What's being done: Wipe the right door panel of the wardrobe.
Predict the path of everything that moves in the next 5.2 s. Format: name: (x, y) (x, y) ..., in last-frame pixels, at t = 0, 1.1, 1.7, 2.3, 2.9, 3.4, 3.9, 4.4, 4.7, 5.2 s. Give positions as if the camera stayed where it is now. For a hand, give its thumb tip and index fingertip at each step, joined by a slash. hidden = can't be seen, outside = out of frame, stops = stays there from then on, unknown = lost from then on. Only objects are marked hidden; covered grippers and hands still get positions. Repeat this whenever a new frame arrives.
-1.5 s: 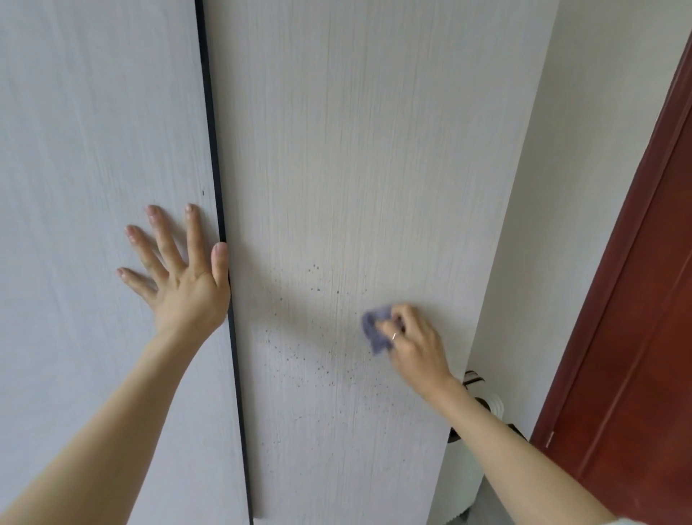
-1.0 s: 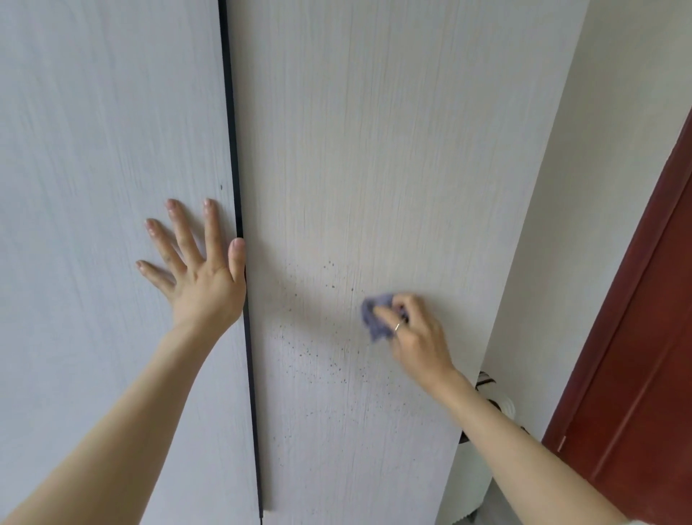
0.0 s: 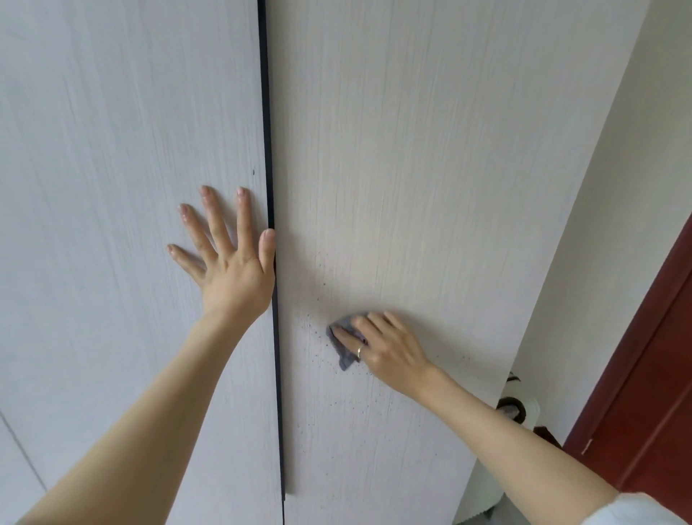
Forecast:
purple cleaning cloth: (347, 339) (306, 284) (301, 350) (338, 326) (376, 335) (416, 326) (445, 340) (473, 351) (473, 384) (503, 352)
left hand: (268, 229)/(238, 191) (265, 244)/(236, 203) (269, 289)/(245, 253) (270, 302)/(247, 267) (272, 307)/(247, 273) (272, 308)/(247, 274) (271, 311)/(251, 277) stops
right hand: (355, 323)/(338, 318) (316, 273)/(301, 265) (317, 331)/(297, 326) (354, 324)/(333, 304) (391, 336)/(374, 315) (426, 340)/(419, 315) (455, 359)/(445, 337) (480, 367)/(474, 346) (477, 402)/(473, 382) (506, 369)/(504, 346)

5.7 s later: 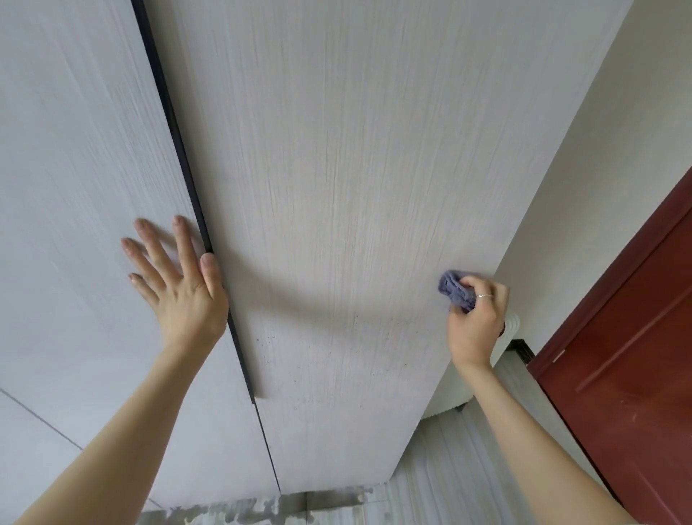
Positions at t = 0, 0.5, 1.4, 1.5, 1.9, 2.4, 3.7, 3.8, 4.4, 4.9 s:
purple cleaning cloth: (458, 289) (438, 339) (390, 333) (370, 357) (371, 335) (329, 350) (281, 312) (270, 343) (249, 321) (251, 326)
left hand: (203, 252)/(173, 215) (215, 293)/(193, 259) (231, 336)/(219, 302) (230, 336)/(220, 305) (234, 347)/(224, 320) (233, 349)/(224, 321) (234, 350)/(223, 326) (234, 350)/(222, 329) (234, 358)/(222, 344) (233, 355)/(222, 345)
right hand: (459, 310)/(461, 282) (441, 353)/(438, 332) (396, 342)/(388, 322) (382, 362)/(369, 344) (371, 344)/(375, 329) (335, 358)/(331, 334) (292, 319)/(284, 303) (285, 341)/(266, 331) (260, 329)/(251, 313) (260, 334)/(252, 315)

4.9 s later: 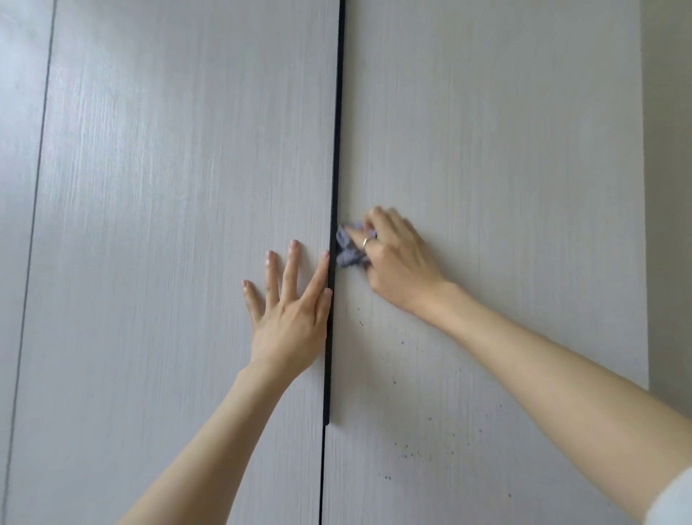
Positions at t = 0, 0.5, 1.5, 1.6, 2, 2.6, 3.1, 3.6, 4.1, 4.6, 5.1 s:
purple cleaning cloth: (353, 245) (366, 286) (427, 336) (434, 360) (376, 349) (290, 266) (275, 295) (258, 313) (281, 324) (350, 421) (486, 371)
left hand: (324, 287)/(321, 246) (326, 315)/(319, 274) (326, 355)/(318, 312) (324, 353)/(316, 314) (324, 377)/(319, 330) (250, 398)/(267, 368) (198, 417)/(209, 376) (167, 409)/(178, 365) (203, 378)/(210, 337) (266, 394)/(272, 347) (325, 367)/(318, 320)
right hand: (363, 252)/(356, 233) (381, 296)/(367, 264) (438, 345)/(422, 314) (448, 365)/(429, 333) (391, 348)/(372, 324) (307, 279)/(304, 263) (294, 310)/(289, 284) (255, 315)/(265, 308) (301, 316)/(296, 305) (368, 417)/(350, 401) (483, 393)/(468, 354)

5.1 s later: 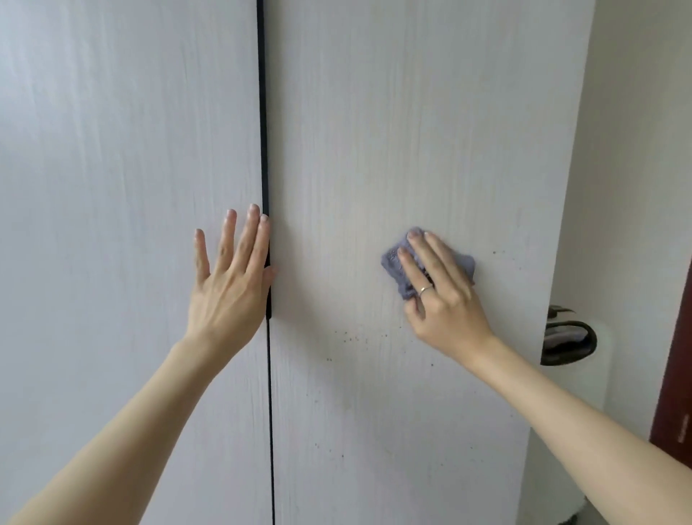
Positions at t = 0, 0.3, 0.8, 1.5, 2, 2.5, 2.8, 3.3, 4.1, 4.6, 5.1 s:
purple cleaning cloth: (419, 263) (441, 224) (472, 223) (530, 227) (543, 220) (531, 255) (521, 352) (511, 320) (455, 342) (425, 303) (377, 275)
left hand: (266, 265)/(256, 220) (267, 266)/(264, 223) (267, 265)/(260, 221) (268, 265)/(262, 224) (268, 268)/(259, 229) (268, 270)/(259, 229) (267, 269)/(261, 228) (264, 273)/(259, 232) (264, 280)/(256, 240) (264, 290)/(252, 249) (258, 321)/(252, 281)
right hand: (416, 282)/(405, 249) (450, 240)/(440, 213) (476, 240)/(470, 210) (522, 247)/(532, 212) (535, 227)/(551, 200) (526, 265)/(547, 233) (514, 364)/(524, 336) (504, 334)/(514, 309) (451, 352)/(448, 327) (423, 313)/(423, 288) (375, 291)/(370, 263)

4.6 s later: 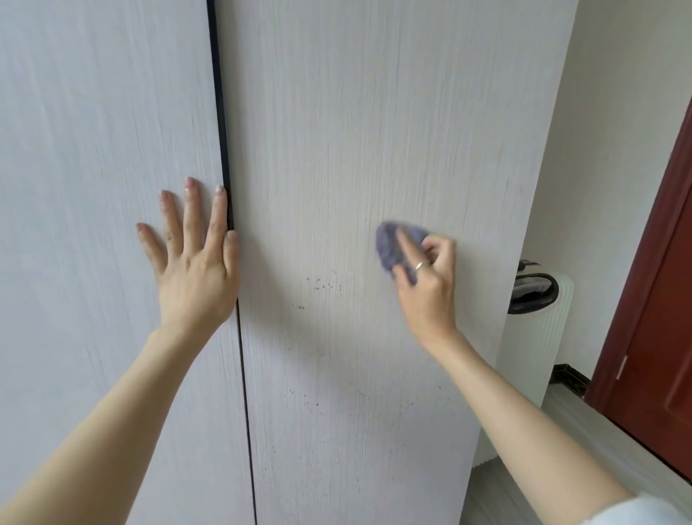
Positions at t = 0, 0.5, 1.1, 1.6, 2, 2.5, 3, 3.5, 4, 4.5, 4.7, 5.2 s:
purple cleaning cloth: (400, 249) (350, 219) (354, 198) (274, 261) (277, 348) (307, 370) (352, 360) (385, 381) (408, 400) (441, 404) (476, 325) (483, 371)
left hand: (226, 233)/(210, 187) (222, 268)/(213, 225) (220, 276)/(213, 233) (212, 294)/(205, 252) (211, 317)/(198, 277) (218, 339)/(198, 301) (218, 351)/(201, 312) (225, 362)/(202, 324) stops
right hand: (398, 258)/(398, 233) (348, 235)/(344, 206) (350, 214)/(355, 177) (280, 268)/(272, 250) (286, 343)/(270, 334) (317, 368)/(297, 357) (358, 362)/(343, 345) (390, 389)/(379, 370) (417, 404)/(398, 389) (452, 424)/(437, 394) (482, 345)/(474, 319) (488, 393)/(479, 363)

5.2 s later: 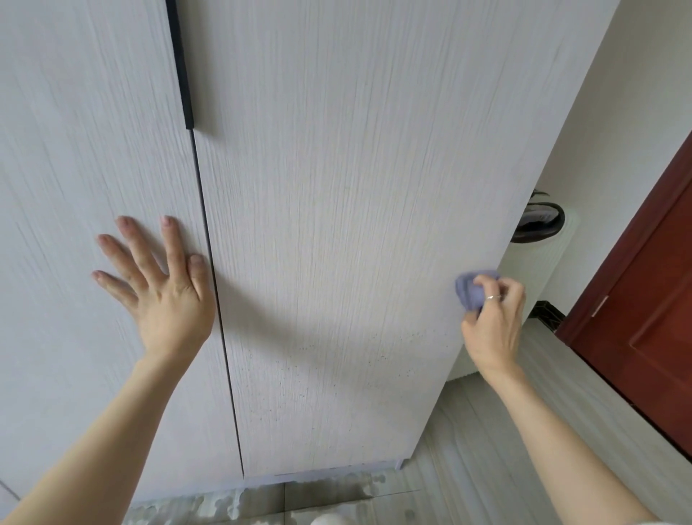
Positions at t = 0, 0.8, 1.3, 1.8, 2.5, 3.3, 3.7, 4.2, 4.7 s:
purple cleaning cloth: (476, 290) (441, 314) (417, 346) (399, 379) (388, 369) (356, 393) (336, 363) (326, 329) (290, 325)
left hand: (192, 257)/(164, 215) (194, 274)/(168, 235) (191, 279)/(168, 240) (191, 280)/(168, 242) (192, 280)/(169, 243) (192, 281)/(168, 244) (192, 281)/(169, 244) (194, 284)/(172, 246) (195, 305)/(180, 270)
right hand: (477, 312)/(473, 282) (440, 326)/(446, 304) (415, 360)/(416, 338) (402, 396)/(394, 369) (379, 377)/(384, 359) (356, 399)/(351, 389) (331, 370)/(330, 360) (323, 332)/(322, 316) (291, 326)/(290, 309)

